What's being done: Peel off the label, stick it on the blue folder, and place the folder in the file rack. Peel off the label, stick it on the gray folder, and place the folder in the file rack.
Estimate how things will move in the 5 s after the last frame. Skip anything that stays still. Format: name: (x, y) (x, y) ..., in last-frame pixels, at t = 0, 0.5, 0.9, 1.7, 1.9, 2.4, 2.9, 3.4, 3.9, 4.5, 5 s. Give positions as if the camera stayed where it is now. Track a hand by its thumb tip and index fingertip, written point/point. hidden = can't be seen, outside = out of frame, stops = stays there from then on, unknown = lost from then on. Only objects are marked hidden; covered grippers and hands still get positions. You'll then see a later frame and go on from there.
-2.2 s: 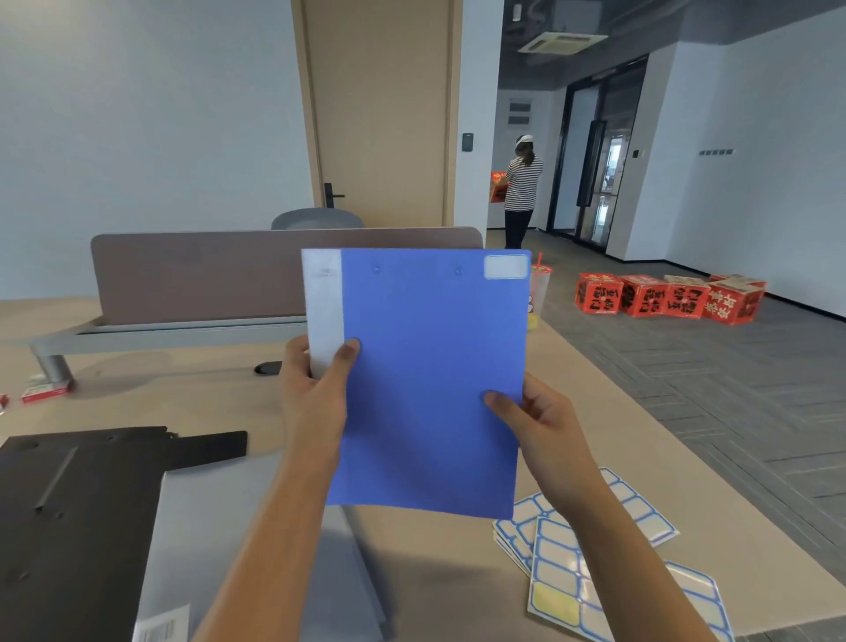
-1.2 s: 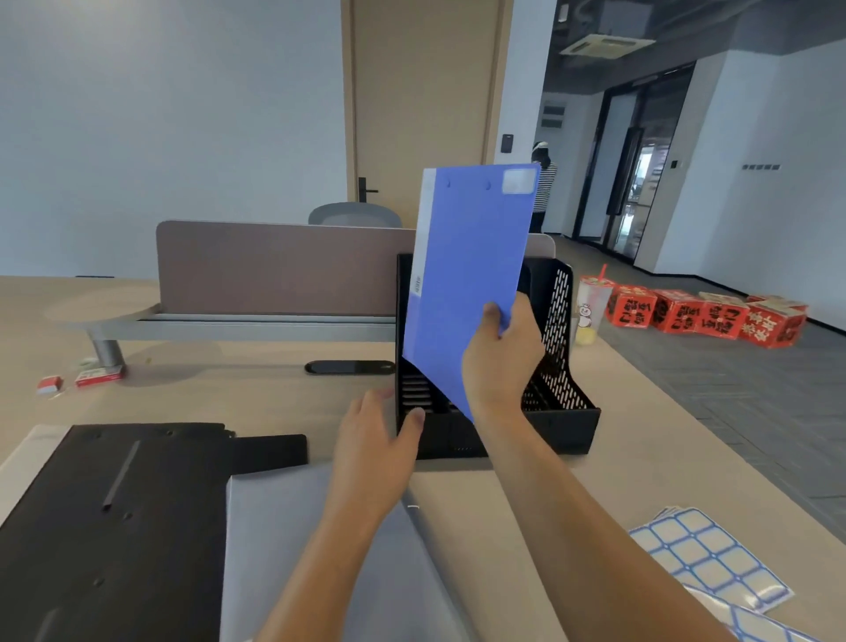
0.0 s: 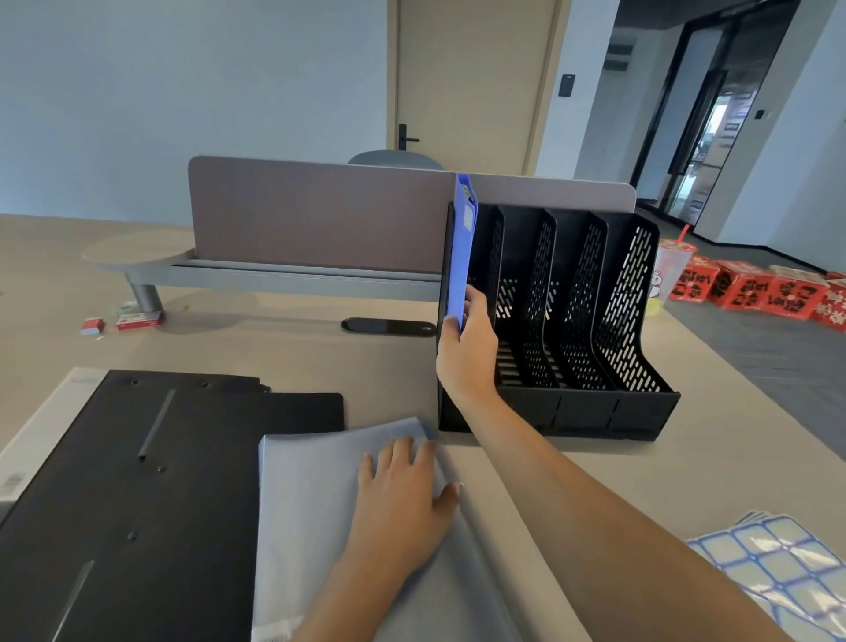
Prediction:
blue folder: (460, 258) (455, 263) (461, 268) (464, 306) stops
translucent gray folder: (333, 543) (333, 543) (333, 543) (377, 590) (393, 610) outside outside outside stops
left hand: (456, 476)/(433, 437) (455, 481)/(433, 448) (454, 479)/(429, 445) (424, 587)/(393, 533) (444, 621)/(415, 550) outside/(542, 582) outside outside outside outside outside
right hand: (450, 317)/(459, 286) (432, 333)/(461, 294) (444, 349)/(479, 304) (458, 588)/(460, 527) (482, 618)/(484, 550) outside/(619, 612) outside outside outside outside outside

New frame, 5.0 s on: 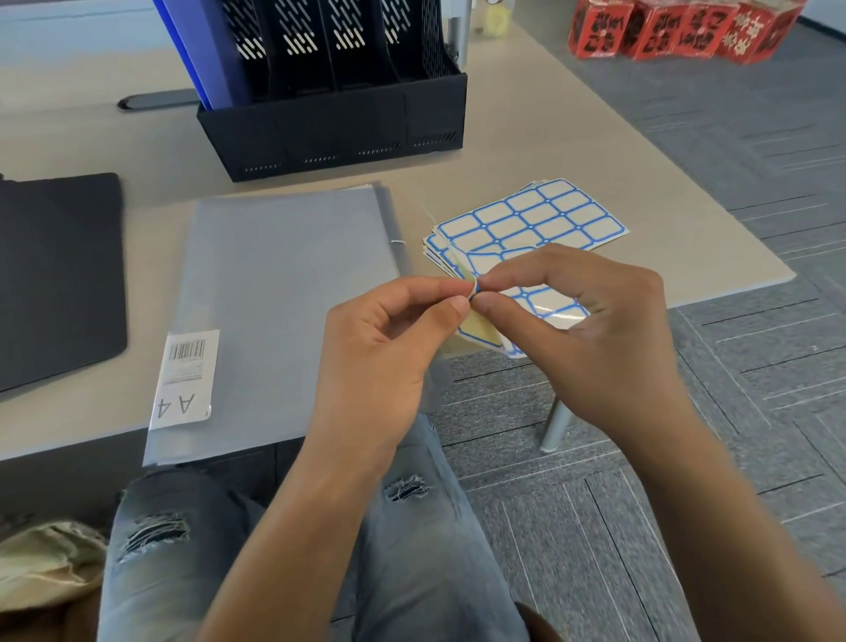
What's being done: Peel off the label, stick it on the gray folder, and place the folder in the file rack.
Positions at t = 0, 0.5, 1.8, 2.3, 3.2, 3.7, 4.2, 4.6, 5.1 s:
translucent gray folder: (280, 315) (280, 315) (280, 315) (280, 315) (280, 315) (280, 315) (273, 303) (263, 268) (293, 272)
sheet of blue-bordered labels: (516, 304) (518, 303) (539, 241) (556, 249) (497, 241) stops
white label with blue border: hidden hidden (567, 233) (567, 221) (350, 261) (350, 243) (335, 259) (338, 211) (364, 158)
left hand: (459, 306)/(471, 288) (466, 310)/(481, 290) (490, 243)/(497, 243) (486, 226)/(495, 221) (318, 273)/(343, 274) (289, 255)/(301, 257) (190, 248)/(159, 238) (145, 237)/(83, 204) (161, 237)/(139, 198)
right hand: (489, 294)/(489, 288) (503, 292)/(498, 291) (596, 239)/(583, 244) (594, 228)/(583, 235) (383, 254)/(389, 236) (370, 237)/(372, 249) (352, 247)/(357, 259) (358, 205)/(358, 215) (388, 154)/(385, 166)

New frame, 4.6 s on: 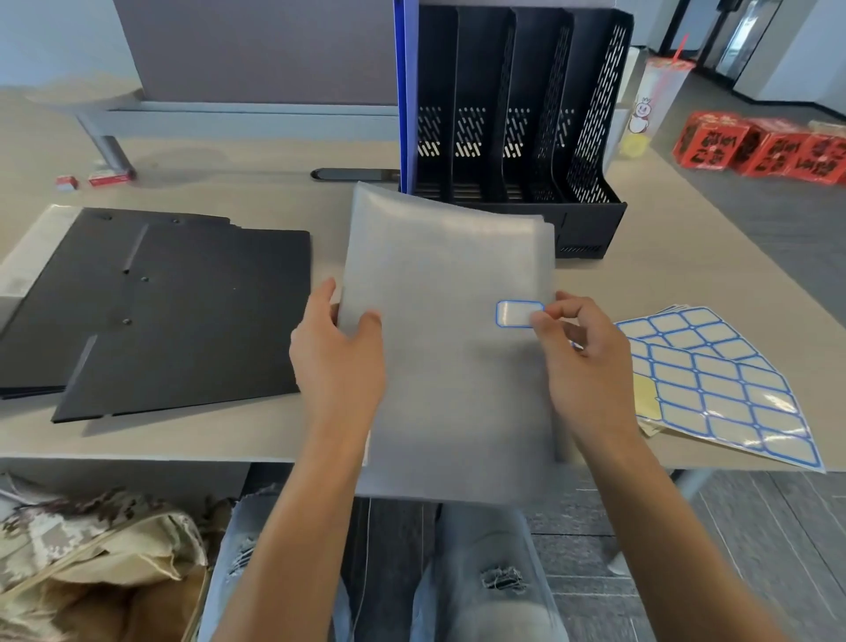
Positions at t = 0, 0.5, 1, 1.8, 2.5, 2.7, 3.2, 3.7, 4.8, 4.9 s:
translucent gray folder: (452, 351) (484, 362) (496, 354) (546, 205) (576, 206) (575, 204) (578, 205) (583, 210) (583, 217) (580, 216)
white label with blue border: (520, 314) (560, 278) (562, 242) (666, 58) (712, 64) (695, 138) (717, 137) (708, 132) (733, 76) (730, 75)
left hand: (369, 308)/(329, 274) (384, 313)/(376, 279) (397, 301)/(403, 289) (420, 145)/(395, 102) (444, 1)/(455, 31) outside/(453, 6) (650, 33)/outside (673, 47)/(706, 6) (661, 41)/(695, 33) (659, 41)/(696, 28)
right hand: (538, 312)/(539, 321) (581, 279)/(579, 288) (585, 244)/(584, 255) (703, 63)/(712, 64) (762, 66)/(760, 64) (734, 139)/(722, 152) (750, 140)/(747, 151) (760, 125)/(739, 151) (776, 86)/(771, 105) (774, 85)/(766, 102)

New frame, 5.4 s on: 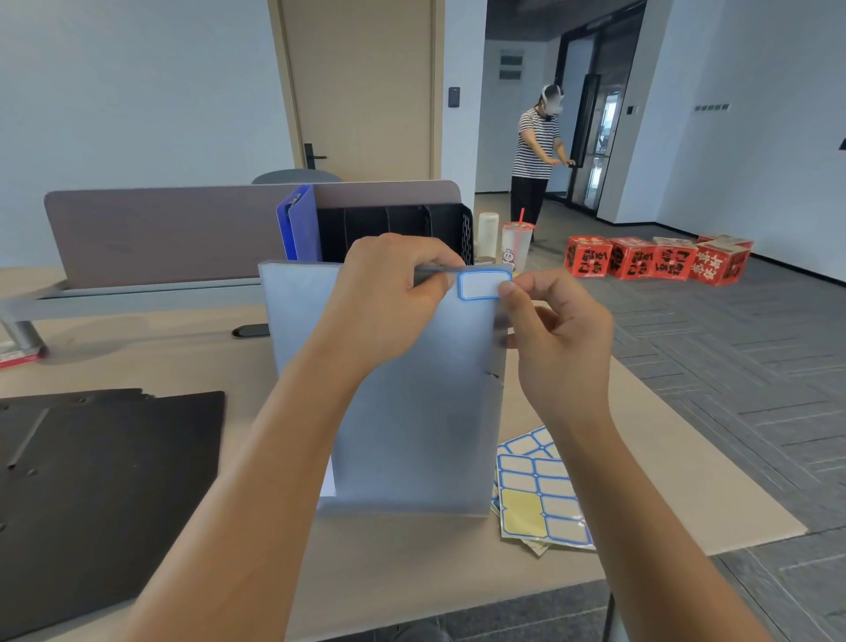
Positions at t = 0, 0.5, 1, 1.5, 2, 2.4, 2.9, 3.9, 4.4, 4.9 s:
translucent gray folder: (403, 390) (403, 392) (402, 394) (401, 395) (403, 395) (404, 398) (404, 397) (407, 403) (402, 394) (382, 390)
left hand: (438, 269)/(460, 262) (437, 273)/(461, 264) (436, 274)/(461, 268) (436, 275)/(460, 267) (435, 278)/(460, 271) (466, 284)/(461, 278) (468, 277)/(461, 280) (465, 293)/(467, 279) (419, 327)/(404, 248) (313, 390)/(274, 358)
right hand: (511, 287)/(508, 299) (510, 284)/(505, 296) (508, 285)/(503, 299) (505, 286)/(505, 303) (510, 288)/(505, 291) (512, 291)/(507, 293) (516, 284)/(509, 296) (500, 312)/(507, 309) (479, 354)/(473, 360) (462, 371)/(457, 378)

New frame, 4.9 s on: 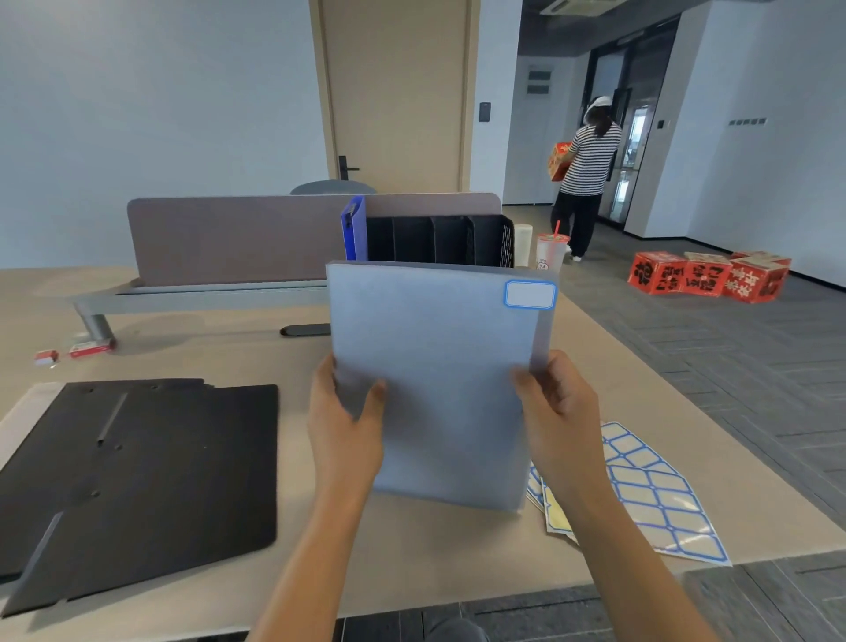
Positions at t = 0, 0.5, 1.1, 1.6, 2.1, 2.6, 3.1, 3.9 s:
translucent gray folder: (443, 384) (445, 362) (440, 263) (398, 251) (369, 247) (355, 256) (367, 272) (371, 275)
white label with blue border: (530, 294) (538, 275) (512, 158) (436, 166) (376, 172) hidden hidden hidden
left hand: (379, 381)/(343, 351) (389, 368)/(343, 328) (392, 379)/(373, 351) (390, 481)/(376, 443) (392, 519)/(377, 501) (392, 514)/(374, 492) (396, 508)/(375, 489) (390, 488)/(373, 460)
right hand: (519, 368)/(514, 374) (512, 385)/(504, 372) (487, 287)/(497, 321) (436, 269)/(431, 273) (387, 256)/(387, 259) (359, 270)/(365, 258) (370, 306)/(378, 285) (375, 307)/(381, 282)

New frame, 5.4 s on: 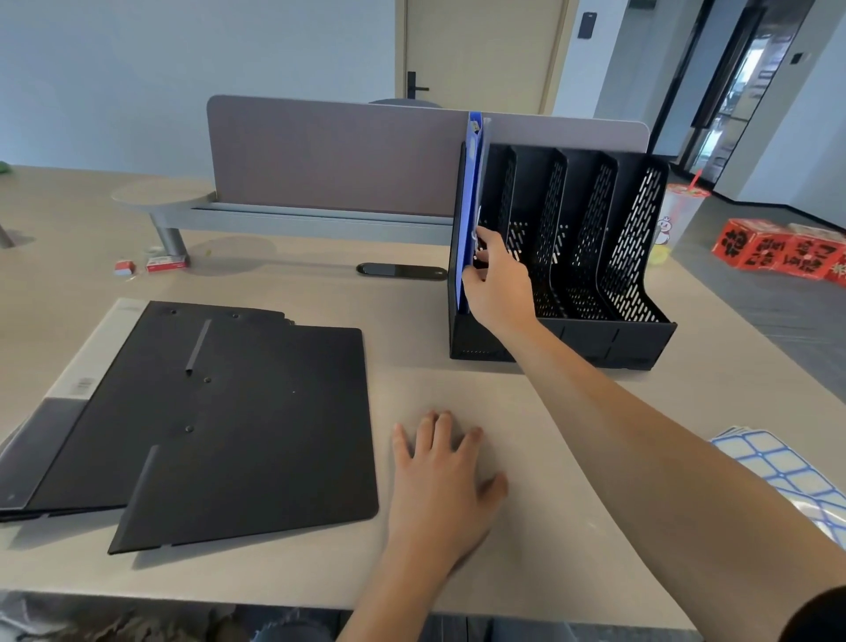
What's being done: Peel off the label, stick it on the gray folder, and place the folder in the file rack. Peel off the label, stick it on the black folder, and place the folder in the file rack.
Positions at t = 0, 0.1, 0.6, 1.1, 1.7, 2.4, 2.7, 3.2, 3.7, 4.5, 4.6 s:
translucent gray folder: (480, 212) (481, 213) (512, 243) stops
sheet of blue-bordered labels: (820, 519) (820, 519) (820, 519) (820, 519) (820, 519) (820, 519) (820, 519) (799, 543) (827, 594) (758, 588) (744, 580)
black folder: (262, 426) (262, 426) (262, 426) (275, 418) (320, 434) (483, 521) (540, 542) (555, 550) (564, 557) stops
left hand: (503, 468)/(479, 421) (505, 468)/(479, 424) (473, 452)/(456, 418) (285, 475)/(246, 437) (343, 494)/(303, 457) (525, 560)/(479, 494) (586, 566)/(530, 499) (663, 565)/(616, 496) (744, 576)/(727, 586) (708, 577)/(723, 568) (697, 566)/(714, 562)
right hand: (467, 266)/(480, 227) (468, 275)/(482, 232) (494, 358)/(499, 320) (341, 453)/(361, 404) (375, 468)/(398, 419) (559, 589)/(567, 513) (645, 590)/(651, 527) (722, 574)/(720, 525) outside/(758, 594) (735, 580)/(731, 548) (727, 574)/(723, 548)

